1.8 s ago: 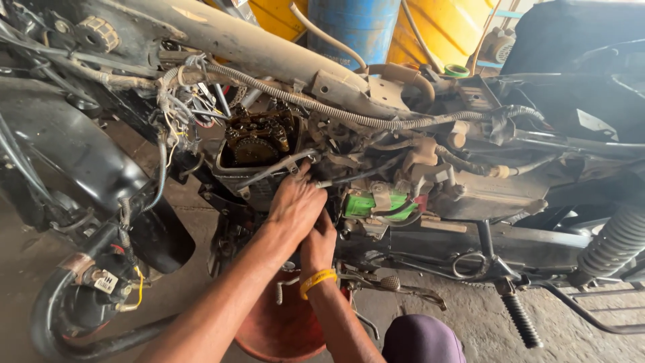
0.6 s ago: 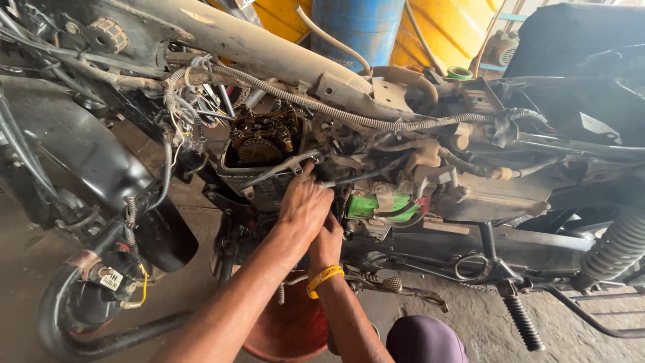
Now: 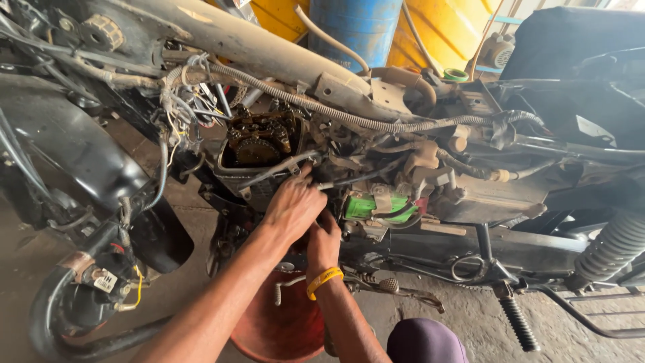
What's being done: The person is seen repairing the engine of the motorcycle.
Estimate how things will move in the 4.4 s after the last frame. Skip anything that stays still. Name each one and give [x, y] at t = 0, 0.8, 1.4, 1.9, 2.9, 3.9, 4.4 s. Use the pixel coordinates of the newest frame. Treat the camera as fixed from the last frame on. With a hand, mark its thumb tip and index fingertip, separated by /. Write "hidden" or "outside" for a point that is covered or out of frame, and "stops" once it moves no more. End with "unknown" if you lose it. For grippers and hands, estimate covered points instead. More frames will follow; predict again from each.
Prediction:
left hand: [306, 195]/[302, 207] [304, 199]/[301, 204] [303, 203]/[295, 209] [303, 200]/[299, 207] [299, 201]/[291, 211] [299, 195]/[300, 187] [280, 196]/[282, 197]
right hand: [310, 219]/[310, 208] [306, 222]/[308, 207] [300, 222]/[308, 206] [301, 221]/[309, 206] [299, 222]/[304, 207] [302, 246]/[298, 215] [315, 227]/[315, 207]

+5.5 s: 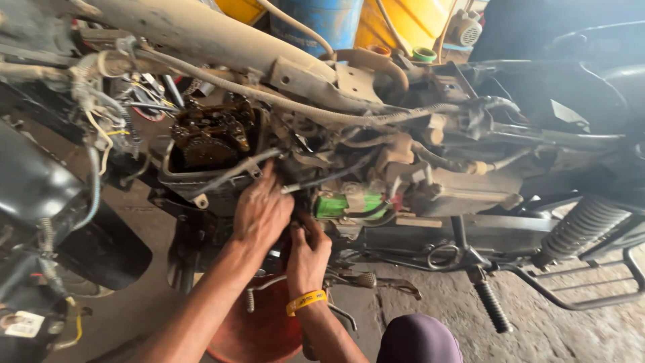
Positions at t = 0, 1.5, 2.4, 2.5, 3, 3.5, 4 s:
left hand: [278, 195]/[273, 197] [257, 204]/[257, 195] [247, 229]/[207, 204] [253, 222]/[189, 205] [286, 197]/[184, 198] [287, 199]/[180, 194] [247, 252]/[210, 206]
right hand: [295, 226]/[294, 211] [282, 240]/[293, 207] [286, 228]/[284, 203] [294, 225]/[291, 201] [293, 218]/[295, 193] [293, 204]/[294, 194] [313, 238]/[300, 222]

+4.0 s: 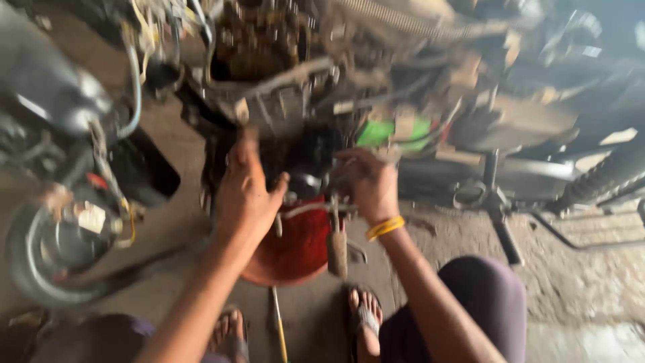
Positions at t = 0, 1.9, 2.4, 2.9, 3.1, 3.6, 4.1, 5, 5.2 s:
steel spanner wrench: hidden hidden hidden hidden [461, 210] [343, 161] [340, 164] [337, 162] [335, 158]
left hand: [289, 180]/[255, 130] [236, 74]/[229, 63] [231, 76]/[227, 65] [233, 92]/[238, 90] [313, 145]/[308, 149] [313, 159]/[316, 132] [310, 186]/[328, 146] [324, 179]/[328, 144] [329, 173]/[326, 140]

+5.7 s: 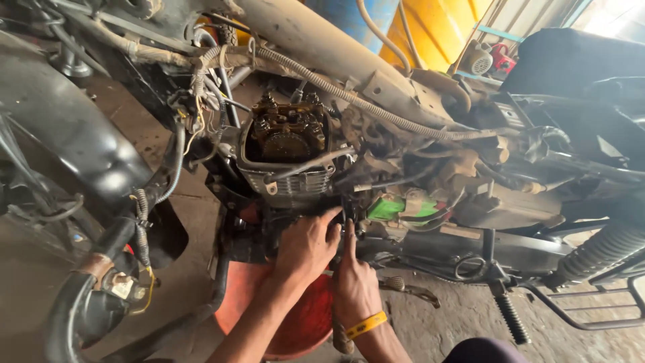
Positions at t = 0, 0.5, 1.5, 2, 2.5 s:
right hand: [335, 271]/[357, 219] [357, 238]/[357, 220] [341, 261]/[347, 220] [360, 238]/[349, 204] [352, 263]/[358, 218]

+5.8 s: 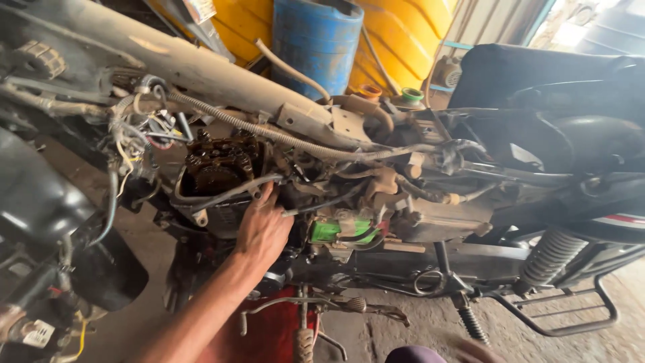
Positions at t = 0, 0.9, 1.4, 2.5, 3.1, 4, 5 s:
left hand: [281, 219]/[278, 217] [284, 222]/[280, 218] [281, 216]/[279, 217] [277, 217]/[274, 217] [261, 220]/[260, 225] [269, 224]/[271, 205] [272, 225]/[273, 216]

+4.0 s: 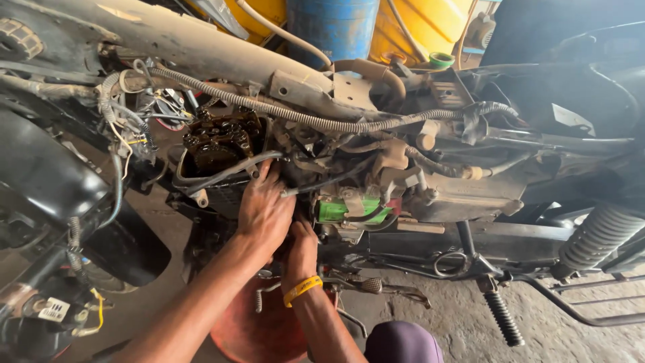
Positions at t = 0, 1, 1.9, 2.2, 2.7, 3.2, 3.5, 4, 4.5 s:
left hand: [283, 201]/[284, 182] [286, 202]/[287, 193] [292, 202]/[290, 186] [293, 199]/[294, 183] [292, 198]/[289, 194] [291, 202]/[287, 197] [288, 208]/[288, 193] stops

